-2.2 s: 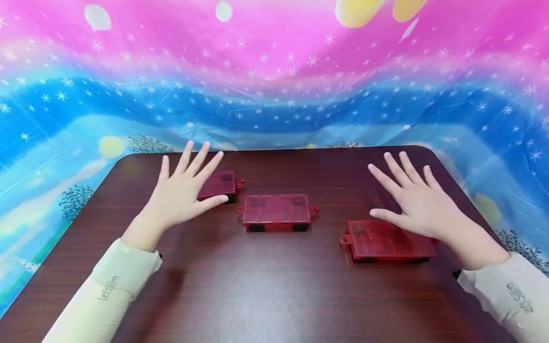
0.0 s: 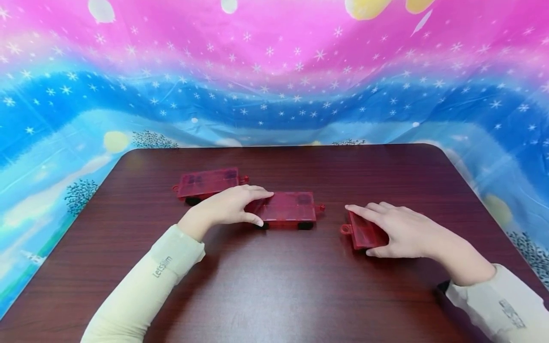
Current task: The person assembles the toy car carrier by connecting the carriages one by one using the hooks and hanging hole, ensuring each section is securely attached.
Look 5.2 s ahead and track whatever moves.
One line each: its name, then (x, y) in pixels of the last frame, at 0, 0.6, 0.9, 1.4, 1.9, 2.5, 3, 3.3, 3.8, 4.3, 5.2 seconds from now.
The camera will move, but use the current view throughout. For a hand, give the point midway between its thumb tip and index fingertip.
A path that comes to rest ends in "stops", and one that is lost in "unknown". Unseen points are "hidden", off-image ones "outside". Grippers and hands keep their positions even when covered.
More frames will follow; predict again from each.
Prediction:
translucent red toy carriage: (390, 229) (375, 212) (369, 206) (364, 204) (365, 206) (365, 209) stops
right hand: (360, 230) (347, 214) (343, 208) (338, 206) (338, 207) (339, 210) (340, 210) (342, 208) (332, 200) (302, 200) (280, 212)

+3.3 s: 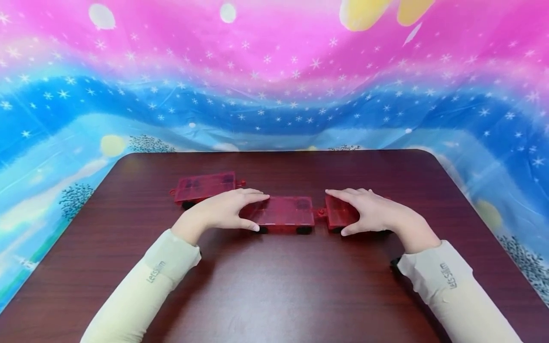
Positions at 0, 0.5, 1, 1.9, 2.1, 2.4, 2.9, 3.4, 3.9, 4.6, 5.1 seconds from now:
translucent red toy carriage: (206, 189) (206, 189) (206, 189) (207, 188) (207, 188) (205, 188) (204, 192) (197, 199) (194, 208) (198, 215) (200, 216)
left hand: (266, 213) (238, 201) (215, 188) (211, 188) (212, 188) (211, 190) (208, 195) (201, 204) (199, 211) (204, 217) (205, 219)
right hand: (337, 212) (328, 204) (299, 204) (277, 215) stops

